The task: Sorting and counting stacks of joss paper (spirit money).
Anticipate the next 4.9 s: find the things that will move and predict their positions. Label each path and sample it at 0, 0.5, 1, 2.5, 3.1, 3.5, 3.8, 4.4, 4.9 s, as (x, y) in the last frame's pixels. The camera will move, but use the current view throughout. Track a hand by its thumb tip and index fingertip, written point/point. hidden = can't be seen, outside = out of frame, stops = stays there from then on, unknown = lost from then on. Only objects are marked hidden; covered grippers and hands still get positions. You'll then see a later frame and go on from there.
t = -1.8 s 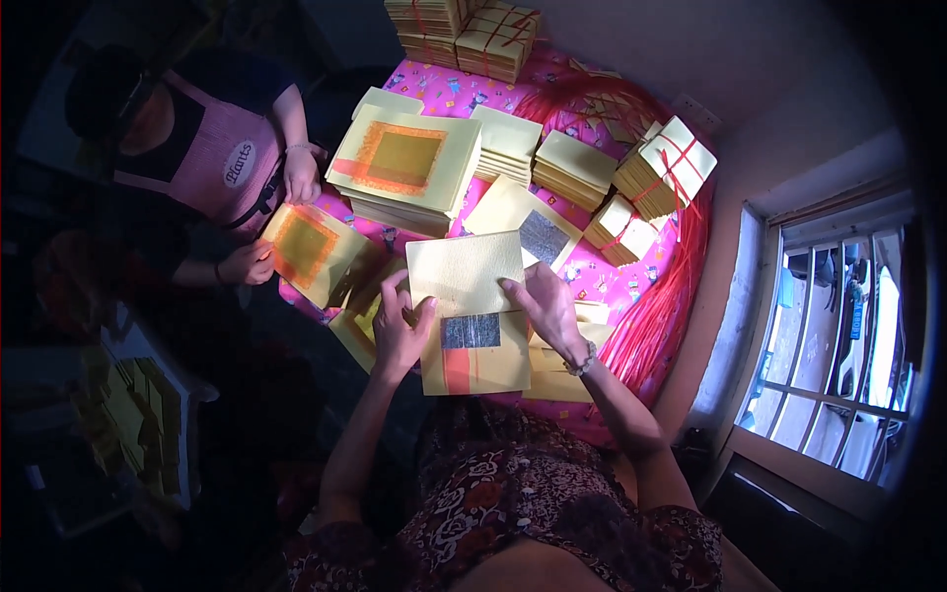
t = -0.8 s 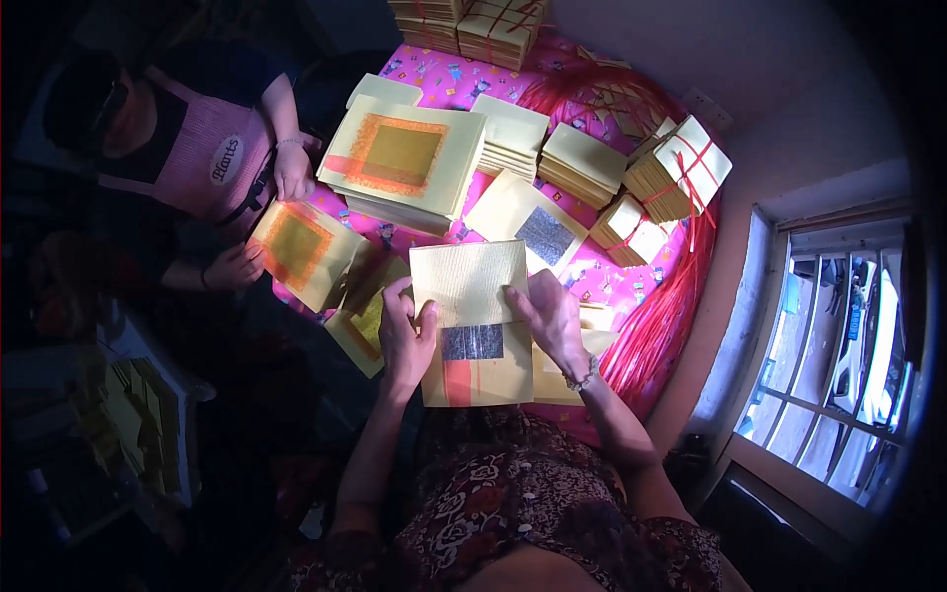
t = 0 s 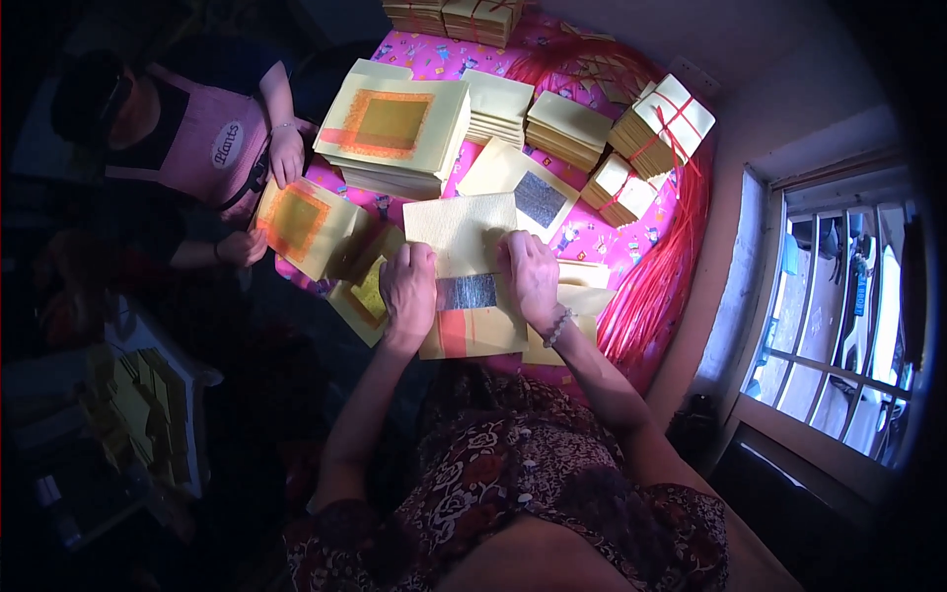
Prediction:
batch of silver-foil joss paper sheets: (462, 237) (463, 235) (465, 233) (595, 245) (643, 275) (641, 269) (572, 281) (564, 281) (564, 280)
yellow joss paper with small foil patch: (570, 320) (570, 320) (570, 320) (570, 320) (552, 317) (557, 279) hidden hidden hidden
left hand: (433, 257)/(423, 254) (456, 267)/(442, 256) (457, 265)/(438, 253) (554, 274)/(557, 266) (521, 331)/(520, 340) (561, 325)/(557, 289) (555, 331)/(556, 302) (556, 336)/(554, 308) (550, 333)/(550, 300)
right hand: (506, 247)/(513, 241) (491, 257)/(497, 250) (480, 276)/(484, 259) (619, 245)/(606, 239) (653, 291)/(647, 289) (652, 288)/(645, 282) (593, 290)/(586, 286) (580, 293)/(586, 293) (579, 292)/(588, 294)

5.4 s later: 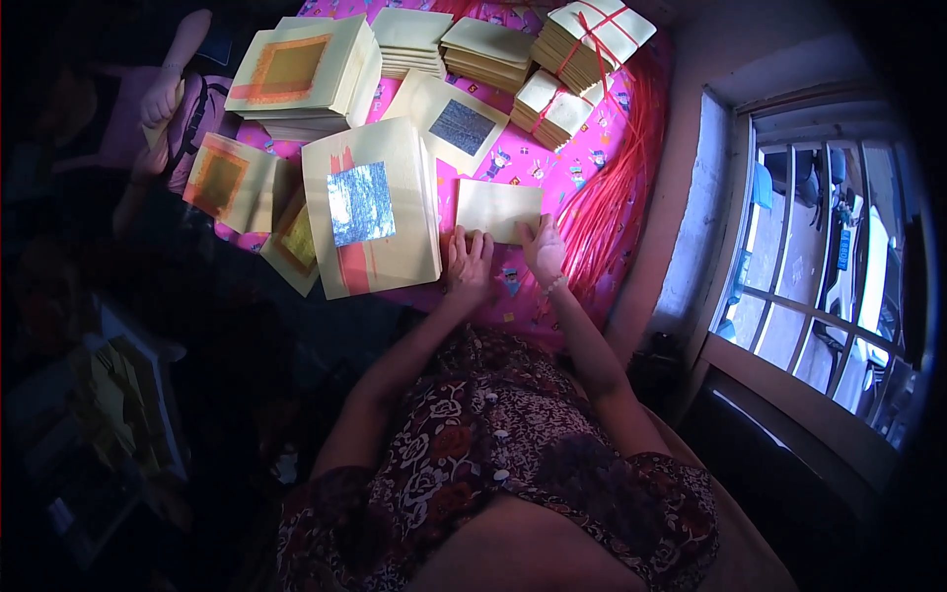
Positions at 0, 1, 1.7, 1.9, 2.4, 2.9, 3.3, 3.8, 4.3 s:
batch of silver-foil joss paper sheets: (365, 204) (365, 204) (373, 204) (372, 204) (368, 200) (371, 187) (372, 174) stops
left hand: (490, 270)/(487, 232) (498, 296)/(495, 263) (382, 295)/(374, 269) (378, 296)/(371, 269) (370, 286)/(364, 271) (330, 214)/(323, 209) (329, 190)/(320, 200) (335, 191)/(321, 203) (335, 189)/(314, 184)
right hand: (525, 224)/(540, 222) (506, 222)/(513, 218) (429, 289)/(423, 256) (432, 282)/(427, 252) (430, 263)/(421, 244) (414, 189)/(423, 182) (410, 173)/(432, 184) (409, 166)/(430, 180) (409, 163)/(432, 180)

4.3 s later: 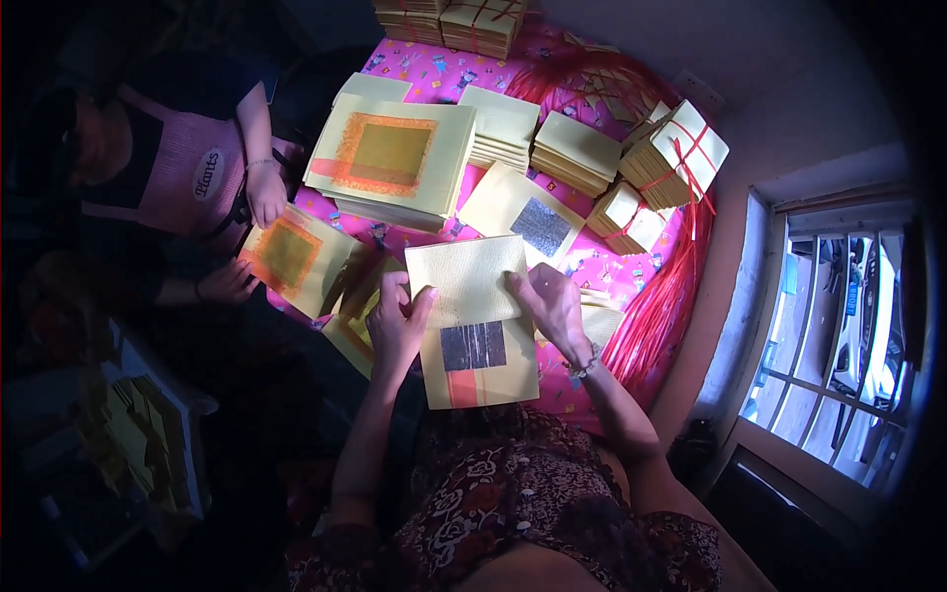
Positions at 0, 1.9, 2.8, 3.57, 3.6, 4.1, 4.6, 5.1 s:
batch of silver-foil joss paper sheets: (466, 281) (472, 281) (471, 287) (605, 323) (619, 324) (588, 323) (575, 319) (576, 323)
left hand: (432, 291)/(409, 282) (436, 311)/(443, 301) (440, 324)/(447, 315) (574, 356)/(572, 332) (583, 366)/(580, 336) (556, 362)/(560, 331) (558, 363)/(560, 331) (550, 358)/(554, 332)
right hand: (512, 277)/(528, 292) (486, 309)/(500, 299) (489, 310)/(488, 296) (625, 305)/(613, 292) (631, 309)/(619, 295) (599, 320)/(596, 318) (588, 313)/(595, 312) (588, 313)/(598, 310)

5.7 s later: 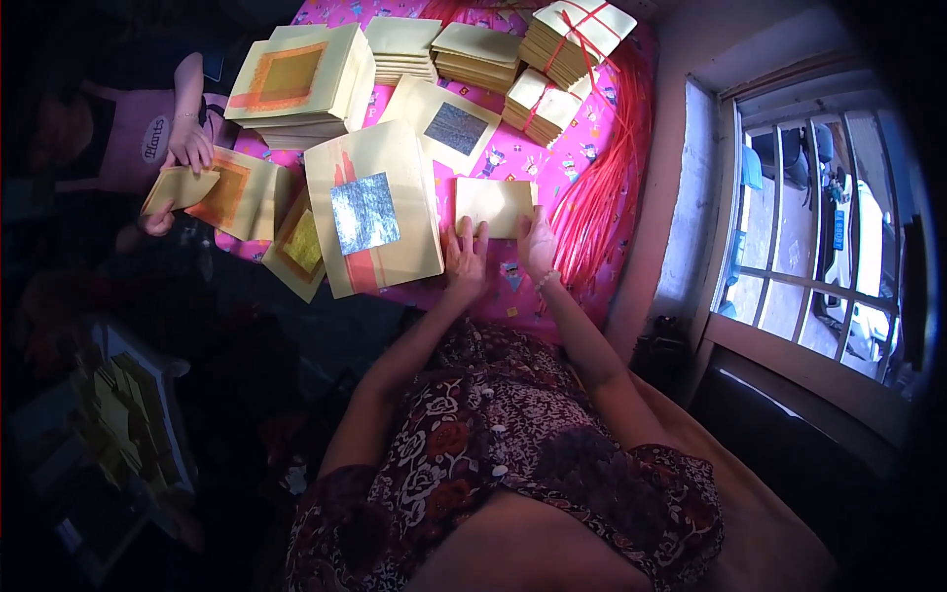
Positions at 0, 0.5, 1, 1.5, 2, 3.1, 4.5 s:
left hand: (485, 262)/(486, 221) (481, 264)/(484, 220) (498, 252)/(494, 223) (435, 318)/(438, 299) (308, 265)/(305, 247) (374, 290)/(365, 271) (373, 289)/(361, 266)
right hand: (526, 217)/(538, 211) (535, 218)/(540, 218) (554, 205)/(563, 200) (437, 238)/(438, 224) (409, 296)/(394, 241) (434, 274)/(427, 247) (428, 264)/(427, 250)

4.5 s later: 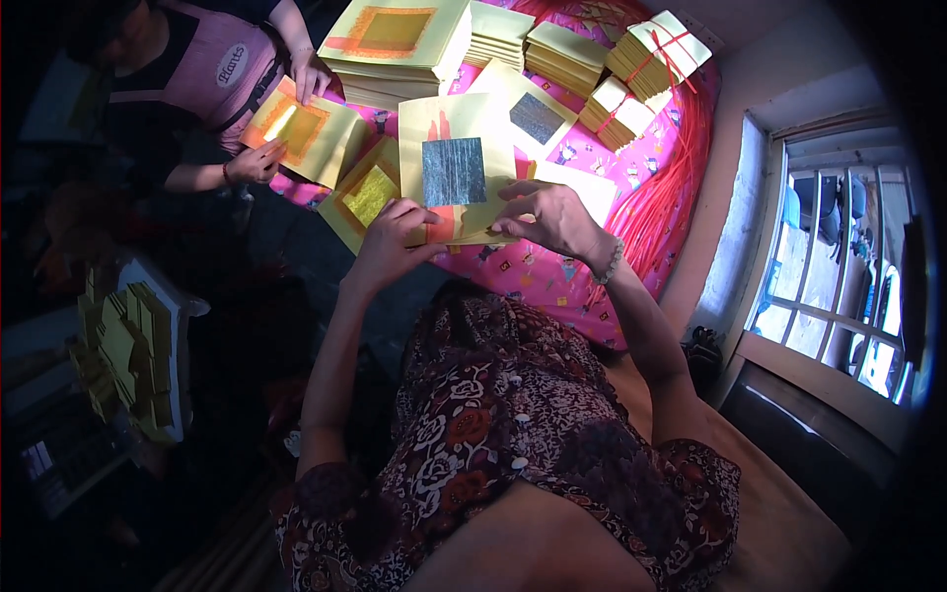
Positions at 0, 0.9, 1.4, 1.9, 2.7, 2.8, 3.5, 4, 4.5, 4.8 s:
batch of silver-foil joss paper sheets: (456, 170) (455, 156) (456, 146) (457, 151) (456, 151) (453, 150) (445, 137) stops
left hand: (441, 249)/(433, 224) (417, 165)/(410, 152) (418, 153)/(404, 150) (417, 155)/(400, 143) (417, 152)/(395, 135) (418, 152)/(397, 137) (436, 164)/(419, 155) (441, 164)/(435, 150) (444, 158)/(425, 145) (425, 160)/(425, 137)
right hand: (503, 231)/(502, 219) (505, 176)/(518, 163) (498, 147)/(516, 168) (499, 150)/(518, 170) (497, 153)/(520, 169) (497, 152)/(518, 168) (488, 165)/(486, 148) (469, 165)/(470, 151) (482, 160)/(485, 151) (475, 161)/(482, 148)

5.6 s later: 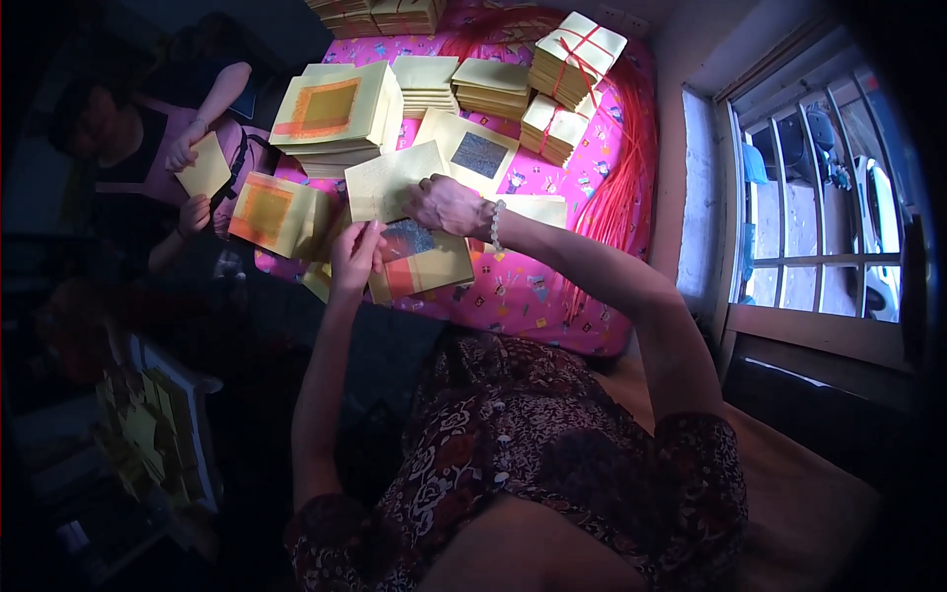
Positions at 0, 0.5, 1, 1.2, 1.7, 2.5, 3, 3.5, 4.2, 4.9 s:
batch of silver-foil joss paper sheets: (395, 181) (390, 168) (543, 203) (529, 217) (521, 227) (518, 223) (519, 226) (518, 227) (516, 225) (510, 210)
left hand: (372, 228)/(376, 231) (379, 200)/(383, 202) (540, 271)/(530, 245) (531, 282)/(524, 248) (526, 283)/(523, 251) (513, 252)/(480, 225) (508, 251)/(479, 224) (508, 251)/(478, 223) (510, 249)/(477, 224) (417, 301)/(406, 281)
right hand: (420, 216)/(414, 207) (425, 192)/(433, 166) (571, 200)/(571, 192) (555, 214)/(561, 206) (543, 223)/(553, 216) (540, 223)/(553, 217) (551, 224)/(563, 216) (548, 227)/(554, 224) (545, 224)/(554, 223) (469, 265)/(468, 233)

